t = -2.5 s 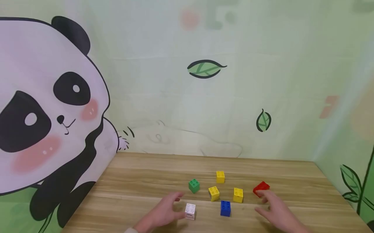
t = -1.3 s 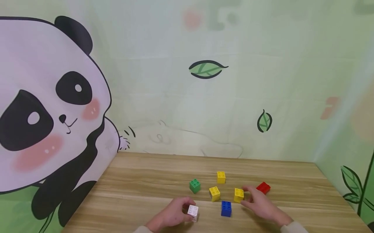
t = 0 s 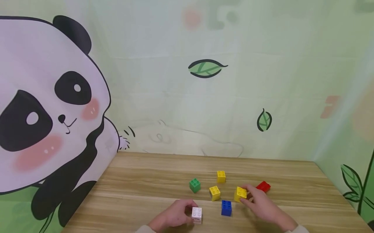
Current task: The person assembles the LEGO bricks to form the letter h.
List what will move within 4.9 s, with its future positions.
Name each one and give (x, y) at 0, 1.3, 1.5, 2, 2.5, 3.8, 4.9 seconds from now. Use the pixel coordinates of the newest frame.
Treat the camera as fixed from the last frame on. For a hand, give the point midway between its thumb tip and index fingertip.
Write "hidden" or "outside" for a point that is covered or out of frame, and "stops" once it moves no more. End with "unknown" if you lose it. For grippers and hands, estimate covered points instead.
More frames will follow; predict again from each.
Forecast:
yellow square LEGO brick: (240, 194) (210, 210) (207, 211) (202, 210) (199, 208) stops
right hand: (232, 187) (204, 201) (201, 203) (197, 203) (195, 201) stops

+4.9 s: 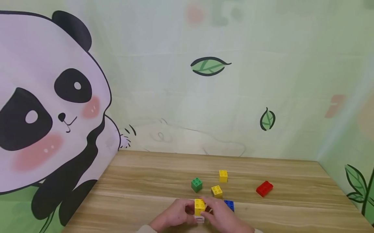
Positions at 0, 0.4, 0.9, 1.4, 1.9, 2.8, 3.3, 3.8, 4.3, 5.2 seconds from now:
white square LEGO brick: (200, 219) (200, 219) (200, 219) (200, 220) (200, 220) (198, 219) (185, 210) (166, 200) (158, 193) (157, 192)
yellow square LEGO brick: (199, 206) (200, 207) (200, 207) (200, 207) (200, 207) (198, 207) (184, 199) (165, 189) (156, 183) (156, 183)
left hand: (196, 208) (195, 209) (196, 209) (196, 209) (197, 208) (196, 207) (183, 200) (167, 190) (158, 182) (161, 171)
right hand: (195, 200) (195, 201) (196, 200) (196, 200) (196, 200) (196, 200) (205, 198) (218, 194) (224, 193) (226, 194)

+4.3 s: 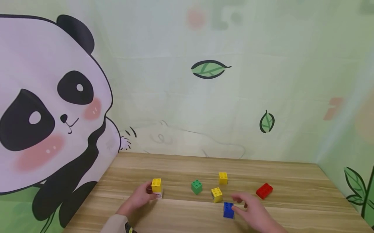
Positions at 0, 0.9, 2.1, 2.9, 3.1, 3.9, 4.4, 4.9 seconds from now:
green square LEGO brick: (197, 186) (197, 186) (197, 186) (197, 186) (198, 187) (197, 195) (199, 201) (203, 203)
left hand: (158, 184) (161, 172) (193, 178) (196, 179) (196, 181) (196, 190) (197, 196) (201, 196)
right hand: (224, 195) (226, 196) (222, 201) stops

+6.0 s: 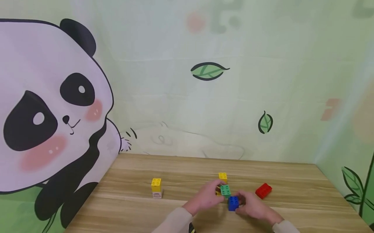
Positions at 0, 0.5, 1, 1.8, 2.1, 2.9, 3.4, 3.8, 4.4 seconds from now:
green square LEGO brick: (226, 191) (229, 189) (230, 189) (232, 189) stops
left hand: (221, 186) (225, 182) (225, 182) (227, 182) stops
right hand: (227, 197) (228, 194) (227, 193) stops

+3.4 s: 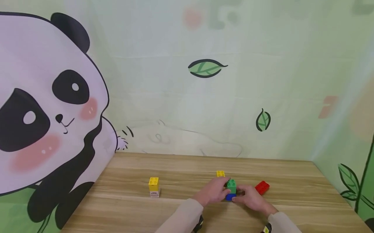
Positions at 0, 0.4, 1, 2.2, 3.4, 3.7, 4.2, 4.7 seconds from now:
left hand: (226, 181) (226, 180) (226, 182) (225, 181) (209, 176) (195, 175) (171, 173) (156, 174)
right hand: (225, 188) (224, 188) (224, 188) (224, 186) (228, 186) (233, 186) (244, 184) (252, 183)

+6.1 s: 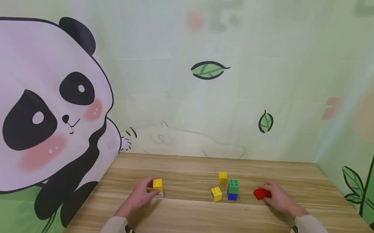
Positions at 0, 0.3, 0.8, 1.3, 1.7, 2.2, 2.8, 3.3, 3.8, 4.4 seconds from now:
white square LEGO brick: (159, 195) (163, 198) (172, 202) (180, 206) (186, 209) (190, 210) (192, 211) stops
yellow square LEGO brick: (158, 185) (162, 187) (171, 191) (179, 194) (185, 196) (189, 198) (191, 198) stops
red rectangular LEGO brick: (262, 194) (261, 196) (260, 197) (257, 201) (252, 202) (245, 203) (232, 203) (224, 201) (220, 201) (215, 198)
left hand: (160, 180) (164, 183) (172, 186) (179, 190) (185, 192) (189, 194) stops
right hand: (253, 187) (253, 189) (251, 191) (246, 195) (241, 197) (234, 198) (223, 196) (215, 195) (212, 195) (207, 192)

